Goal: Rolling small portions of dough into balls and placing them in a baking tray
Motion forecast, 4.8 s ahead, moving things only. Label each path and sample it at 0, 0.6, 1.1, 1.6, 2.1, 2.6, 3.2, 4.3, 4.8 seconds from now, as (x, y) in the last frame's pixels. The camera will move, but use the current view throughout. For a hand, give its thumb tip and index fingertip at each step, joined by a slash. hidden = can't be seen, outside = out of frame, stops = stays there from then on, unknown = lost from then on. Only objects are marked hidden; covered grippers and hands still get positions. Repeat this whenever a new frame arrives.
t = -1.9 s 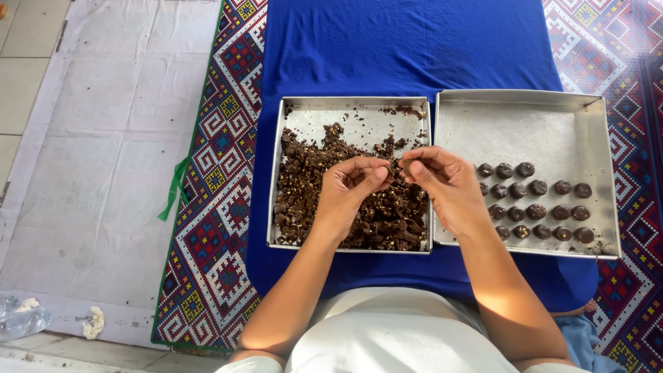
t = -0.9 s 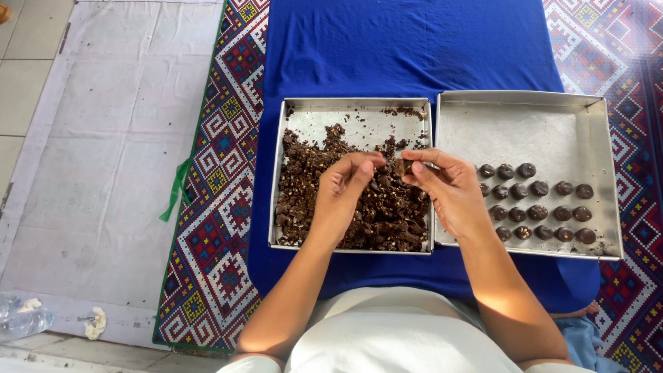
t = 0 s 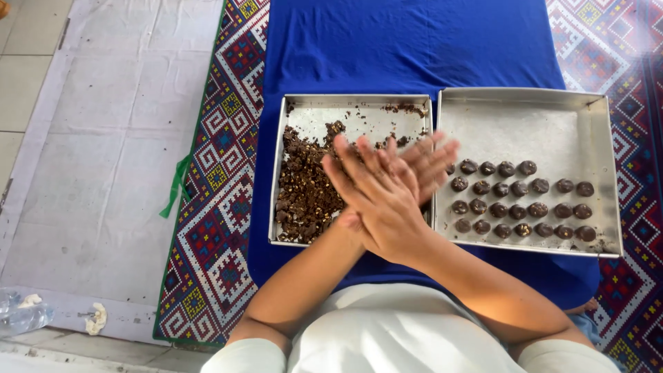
left hand: (372, 154)/(420, 118) (377, 133)/(441, 140) (346, 134)/(410, 120) (360, 131)/(403, 95) (346, 137)/(390, 122) (355, 139)/(395, 123) (334, 138)/(375, 113) (366, 135)/(399, 114) (371, 163)/(398, 115)
right hand: (346, 204)/(335, 155) (348, 189)/(337, 134) (344, 189)/(332, 140) (325, 188)/(312, 144) (362, 199)/(350, 176) (372, 174)/(363, 162) (383, 182)/(378, 175) (375, 187)/(367, 181) (344, 166)/(328, 125)

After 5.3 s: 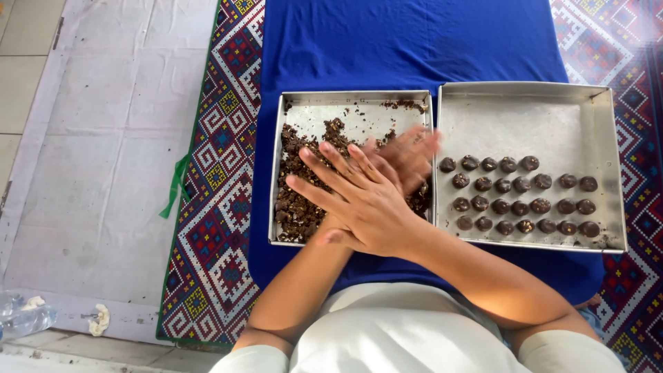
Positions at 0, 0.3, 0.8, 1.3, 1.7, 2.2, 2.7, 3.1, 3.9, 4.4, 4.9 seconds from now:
left hand: (363, 143)/(420, 128) (360, 187)/(411, 140) (326, 150)/(391, 120) (335, 195)/(344, 140) (354, 140)/(401, 123) (354, 139)/(395, 119) (353, 135)/(401, 117) (352, 135)/(407, 117) (342, 133)/(388, 108) (341, 136)/(392, 110) (334, 135)/(384, 105)
right hand: (323, 234)/(297, 166) (320, 236)/(298, 162) (333, 203)/(314, 137) (346, 191)/(329, 139) (362, 196)/(355, 177) (374, 212)/(360, 187) (380, 220)/(359, 194) (389, 219)/(361, 187) (372, 224)/(357, 187) (377, 234)/(351, 198) (381, 192)/(364, 169)

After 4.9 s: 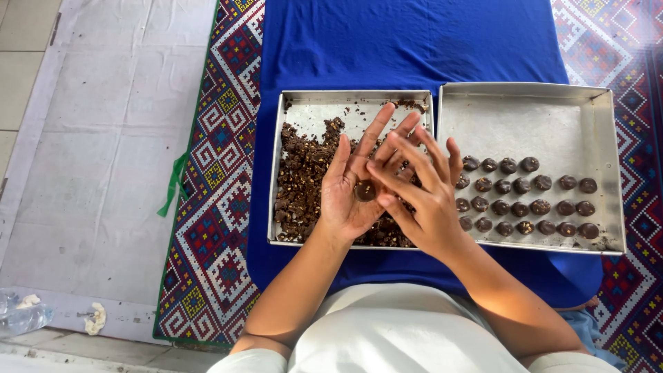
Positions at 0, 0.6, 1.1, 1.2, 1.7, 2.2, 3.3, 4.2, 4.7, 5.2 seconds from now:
chocolate dough ball: (365, 191) (556, 149) (554, 167) stops
left hand: (338, 135)/(388, 105) (313, 146)/(342, 116) (310, 154)/(332, 123) (309, 155)/(330, 124) (317, 165)/(335, 133) (392, 188)/(392, 173) (394, 184)/(394, 167) (395, 182)/(390, 169) (385, 176)/(385, 159) (393, 183)/(390, 171)
right hand: (384, 193)/(367, 169) (548, 155)/(554, 138) (556, 166)/(558, 159) (555, 161)/(557, 154) (420, 197)/(416, 177) (396, 196)/(391, 171) (411, 181)/(408, 164) (408, 181)/(404, 168) (415, 177)/(411, 170) (393, 186)/(385, 179)

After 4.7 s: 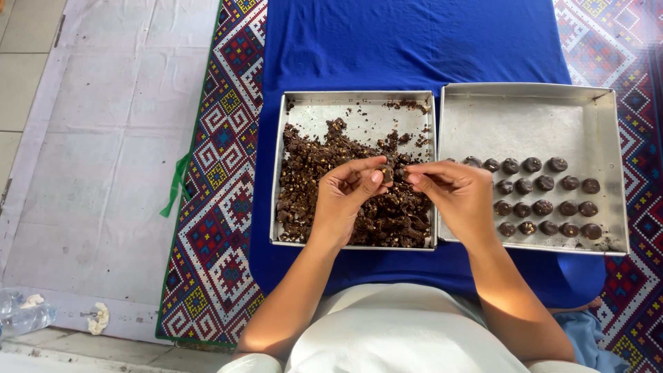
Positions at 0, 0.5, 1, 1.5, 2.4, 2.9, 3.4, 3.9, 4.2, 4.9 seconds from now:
left hand: (384, 174)/(384, 158) (391, 181)/(389, 169) (389, 179)/(390, 172) (343, 139)/(391, 120) (348, 133)/(403, 122) (367, 138)/(415, 125) (341, 129)/(392, 115) (341, 137)/(389, 120) (345, 136)/(394, 119) (353, 136)/(395, 120)
right hand: (414, 175)/(409, 169) (391, 185)/(384, 178) (390, 185)/(387, 174) (352, 199)/(348, 157) (328, 214)/(313, 159) (318, 203)/(302, 144) (316, 221)/(297, 168) (356, 195)/(332, 176) (359, 194)/(348, 190) (354, 195)/(348, 182)

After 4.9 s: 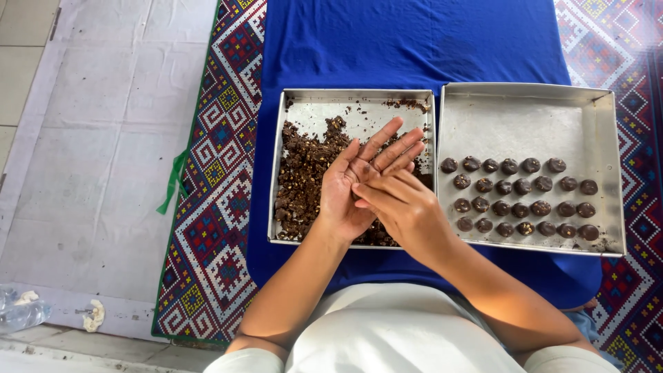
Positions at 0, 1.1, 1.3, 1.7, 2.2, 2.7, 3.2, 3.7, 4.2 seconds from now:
left hand: (360, 139)/(402, 122) (354, 142)/(397, 124) (351, 142)/(394, 124) (345, 169)/(378, 129) (340, 144)/(383, 113) (330, 168)/(387, 116) (333, 129)/(388, 114) (338, 152)/(392, 122) (341, 137)/(387, 117)
right hand: (360, 199)/(354, 185) (357, 204)/(353, 199) (361, 199)/(353, 195) (319, 209)/(305, 150) (312, 227)/(294, 164) (310, 215)/(298, 134) (307, 243)/(278, 183) (316, 215)/(296, 137) (363, 197)/(357, 169)

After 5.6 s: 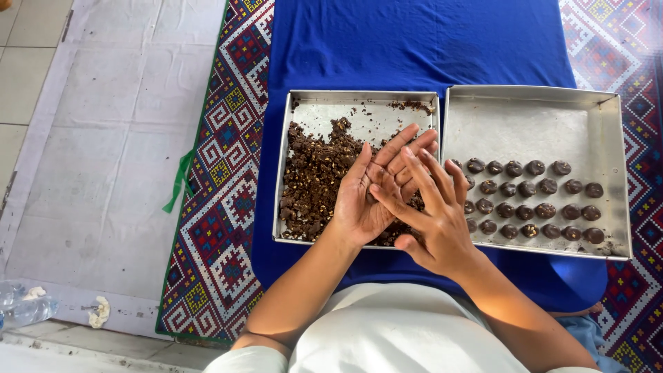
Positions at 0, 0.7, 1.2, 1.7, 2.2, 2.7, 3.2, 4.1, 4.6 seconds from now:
chocolate dough ball: (374, 194) (375, 196) (374, 194) (372, 191) (374, 191) (517, 177) (594, 170) (587, 170) (587, 170)
left hand: (364, 142)/(413, 125) (358, 141)/(415, 122) (357, 142)/(407, 123) (357, 143)/(406, 118) (363, 144)/(410, 119) (369, 148)/(406, 119) (320, 153)/(344, 122) (328, 160)/(348, 127) (332, 164)/(335, 134)
right hand: (395, 244)/(370, 194) (406, 219)/(382, 177) (376, 213)/(372, 192) (397, 242)/(373, 186) (397, 241)/(368, 192) (387, 209)/(385, 196) (593, 166)/(597, 158) (494, 166)/(489, 148) (365, 177)/(362, 160)

